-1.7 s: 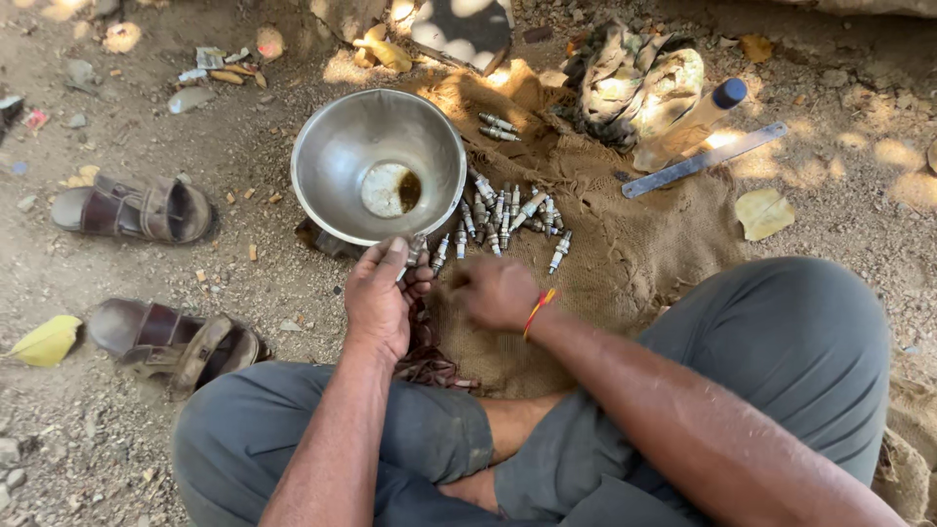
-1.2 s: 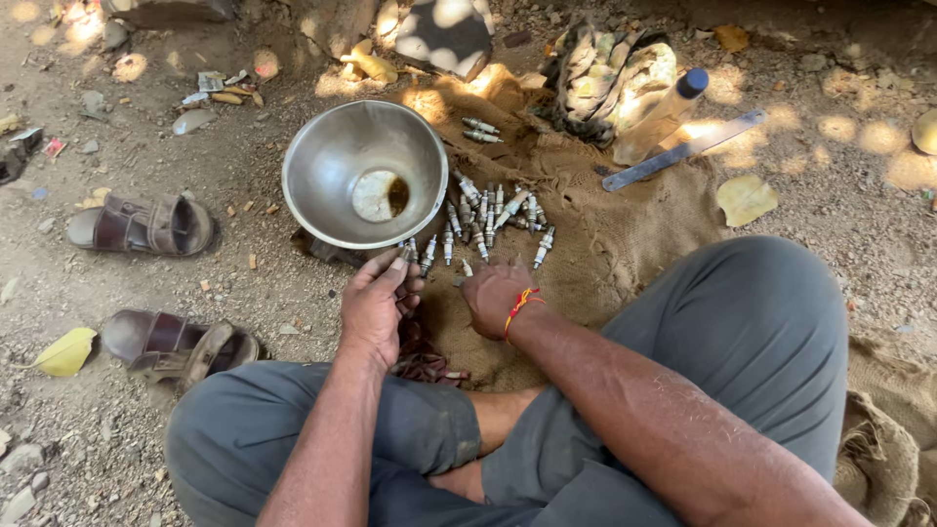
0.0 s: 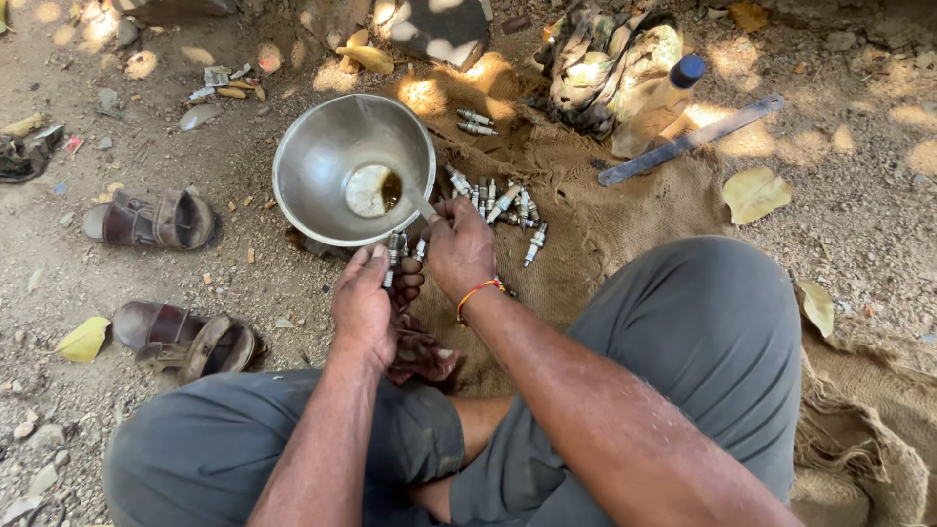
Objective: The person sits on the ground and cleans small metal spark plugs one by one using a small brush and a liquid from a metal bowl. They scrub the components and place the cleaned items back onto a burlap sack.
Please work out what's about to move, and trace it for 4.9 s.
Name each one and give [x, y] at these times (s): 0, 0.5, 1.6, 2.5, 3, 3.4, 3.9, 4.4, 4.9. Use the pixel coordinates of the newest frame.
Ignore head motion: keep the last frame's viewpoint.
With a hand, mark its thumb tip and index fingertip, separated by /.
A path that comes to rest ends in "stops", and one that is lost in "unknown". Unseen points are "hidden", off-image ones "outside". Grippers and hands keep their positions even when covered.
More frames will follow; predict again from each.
spark plug: [391, 263] [396, 254] [413, 241] [400, 241] [418, 239] [409, 237] [403, 235] [417, 238] [414, 239]
short flat metal blade: [426, 209] [442, 210] [408, 223] [425, 217] [411, 218] stops
left hand: [382, 248]/[398, 242] [391, 239]/[408, 229] [404, 234]/[432, 241] [383, 231]/[406, 223] [423, 243]/[435, 240] [404, 230]/[421, 247] [387, 227]/[413, 255] [420, 238]/[433, 254] [398, 226]/[421, 264]
right hand: [436, 218]/[436, 214] [444, 221]/[447, 191] [421, 234]/[430, 228] [436, 233]/[443, 226] [425, 234]/[433, 224] [426, 238]/[429, 228] [436, 235]/[441, 227] [427, 233]/[431, 221] [434, 242]/[435, 230]

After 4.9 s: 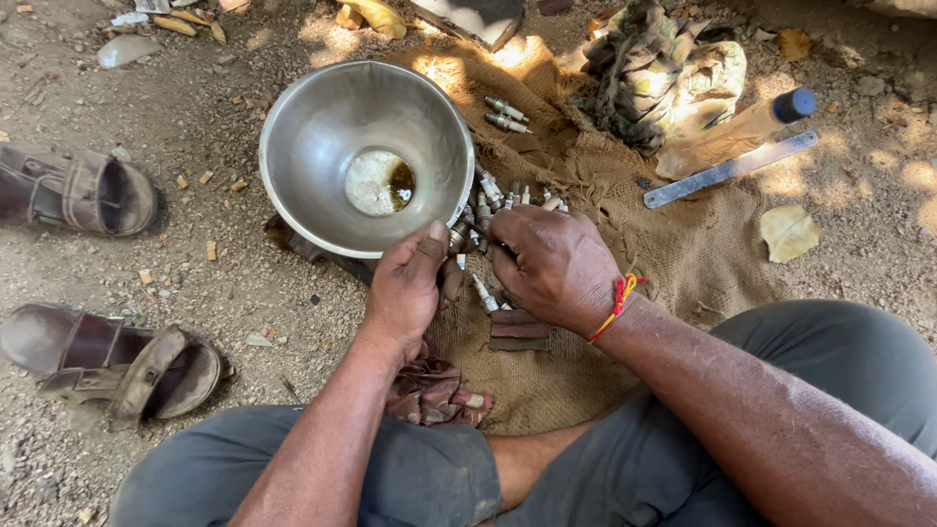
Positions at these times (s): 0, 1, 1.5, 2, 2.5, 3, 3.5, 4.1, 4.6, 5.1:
spark plug: [454, 239] [463, 239] [450, 234] [465, 236] [467, 235] [471, 235] [418, 223] [442, 237] stops
short flat metal blade: [474, 218] [474, 215] [483, 210] [492, 206] [484, 211] [483, 210] [484, 251] [484, 210] [478, 224] [478, 227]
left hand: [439, 222]/[456, 267] [470, 245]/[479, 253] [436, 217]/[453, 257] [456, 238]/[470, 227] [455, 236]/[467, 235] [464, 237]/[472, 234] [403, 215]/[425, 216] [460, 238]/[451, 222] [453, 235]/[448, 226] [452, 233]/[448, 226]
right hand: [495, 250]/[500, 237] [494, 240]/[500, 228] [495, 248]/[500, 238] [509, 227]/[515, 216] [499, 235]/[507, 220] [501, 235]/[508, 221] [494, 266]/[497, 261] [501, 233]/[508, 221] [498, 248]/[503, 237] [494, 255]/[501, 242]

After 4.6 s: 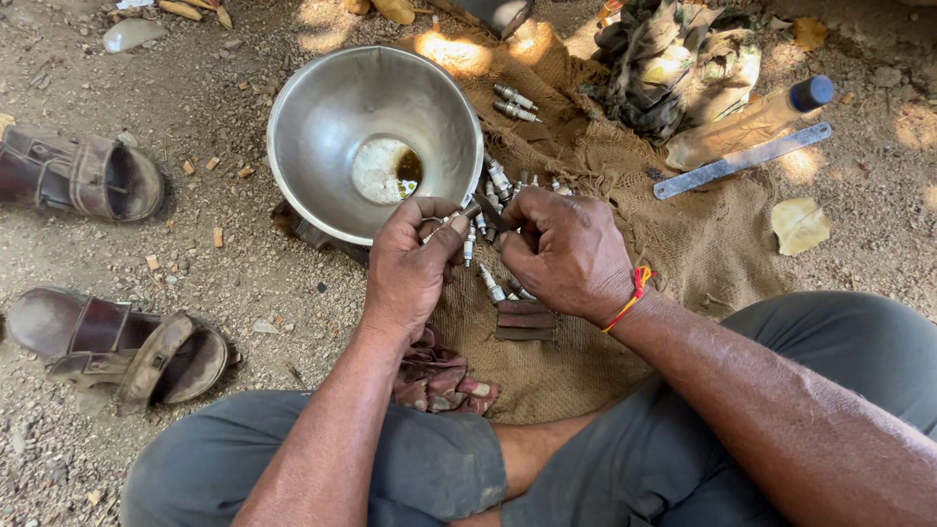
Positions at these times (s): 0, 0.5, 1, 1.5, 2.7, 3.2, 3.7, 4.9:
spark plug: [451, 222] [449, 222] [450, 222] [451, 222] [457, 233] [454, 231] [470, 242] [450, 228]
left hand: [463, 224]/[459, 215] [462, 222]/[459, 215] [462, 222]/[458, 216] [463, 219]/[462, 213] [478, 238]/[470, 227] [476, 236]/[468, 227] [493, 249]/[487, 238] [472, 232]/[460, 213]

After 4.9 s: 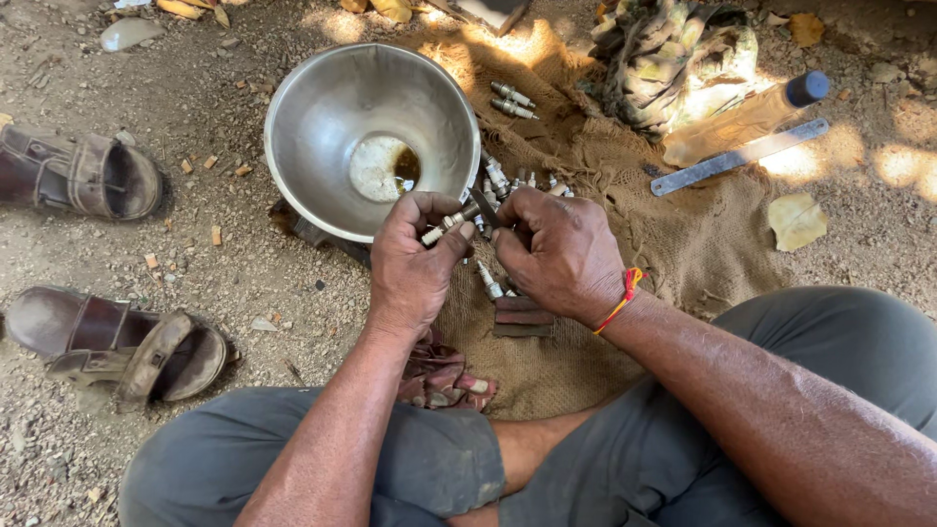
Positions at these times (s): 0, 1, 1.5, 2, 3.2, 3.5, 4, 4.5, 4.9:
spark plug: [448, 224] [445, 230] [403, 183] [401, 175] [417, 184] [419, 184] [412, 184] [409, 207] [405, 227]
short flat metal blade: [485, 208] [487, 216] [492, 243] [486, 260] stops
left hand: [470, 228]/[458, 209] [472, 224]/[460, 216] [398, 186]/[403, 182] [377, 164]/[412, 174] [395, 167]/[415, 163] [401, 165]/[415, 162] [392, 162]/[425, 174] [400, 188]/[421, 195] [392, 203]/[426, 212]
right hand: [499, 234]/[508, 224] [501, 238]/[506, 228] [504, 265]/[511, 254] [568, 167]/[566, 137] [734, 118]/[717, 81] [740, 133]/[711, 81] [626, 165]/[609, 146] [495, 327]/[513, 292] [495, 315]/[505, 285]

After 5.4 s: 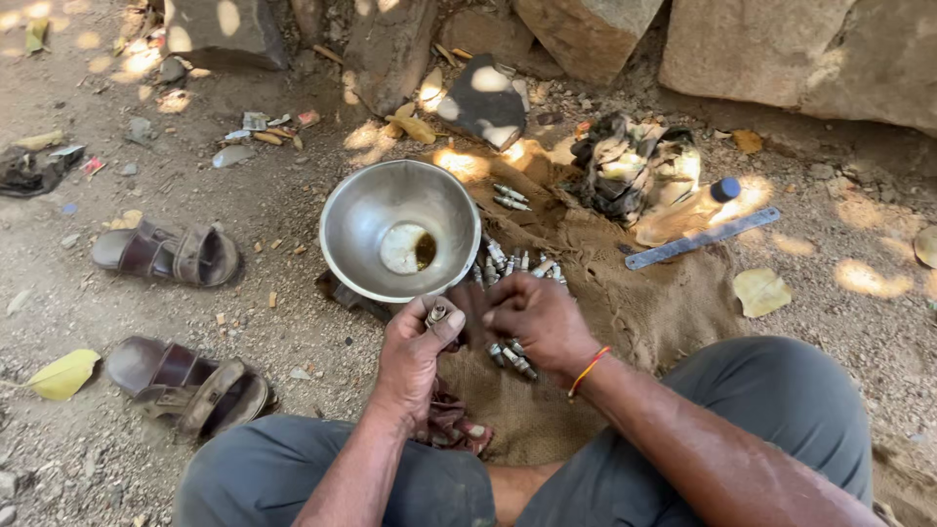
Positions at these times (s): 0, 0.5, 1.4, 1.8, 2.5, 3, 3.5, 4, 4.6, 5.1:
spark plug: [436, 315] [437, 311] [439, 317] [449, 320] [445, 314] [457, 315] [462, 309] [445, 312] [458, 317] [470, 317]
folded brown sandpaper: [471, 310] [476, 314] [481, 318] [482, 321] [477, 321] [489, 316] [492, 288] [480, 308] [496, 295] [494, 291]
left hand: [460, 319]/[455, 314] [458, 318]/[454, 310] [469, 323]/[457, 312] [473, 324]/[465, 312] [463, 318]/[465, 309] [470, 317]/[469, 310] [458, 311]/[474, 308] [462, 316]/[460, 314] [462, 319]/[469, 310] [466, 312]/[475, 310]
right hand: [487, 318]/[488, 307] [488, 319]/[483, 303] [490, 312]/[484, 309] [483, 313]/[480, 315] [480, 313]/[478, 303] [483, 299]/[487, 308] [497, 308]/[488, 294] [494, 322]/[476, 308] [487, 289]/[480, 295] [484, 289]/[486, 301]

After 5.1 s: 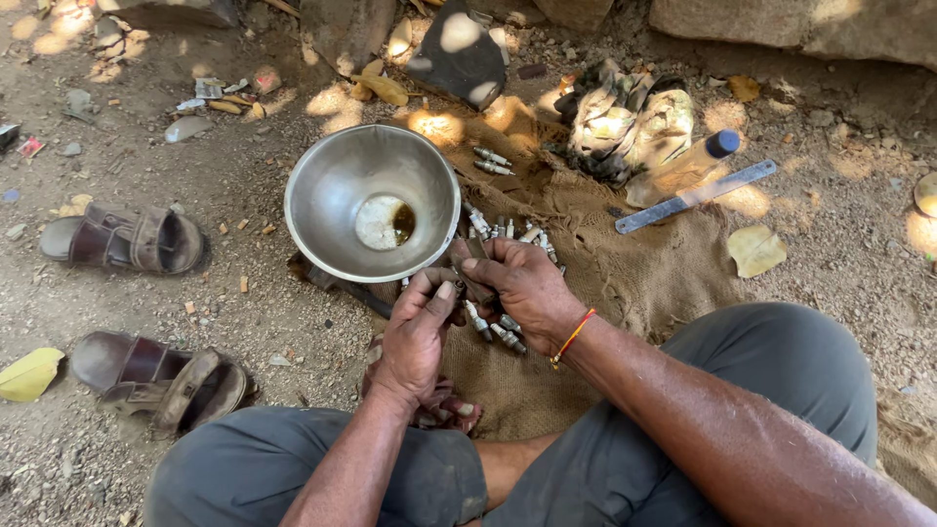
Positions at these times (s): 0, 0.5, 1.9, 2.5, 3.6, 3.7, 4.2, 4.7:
left hand: [448, 284]/[459, 281] [449, 283]/[460, 279] [464, 288]/[468, 289] [458, 288]/[459, 286] [448, 287]/[452, 284] [455, 290]/[457, 285] [428, 282]/[436, 273] [450, 287]/[454, 275]
right hand: [467, 259]/[470, 271] [464, 265]/[464, 268] [471, 267]/[480, 264] [468, 263]/[481, 266] [466, 270]/[481, 266] [465, 269]/[478, 267] [483, 250]/[483, 248] [463, 264]/[463, 262]

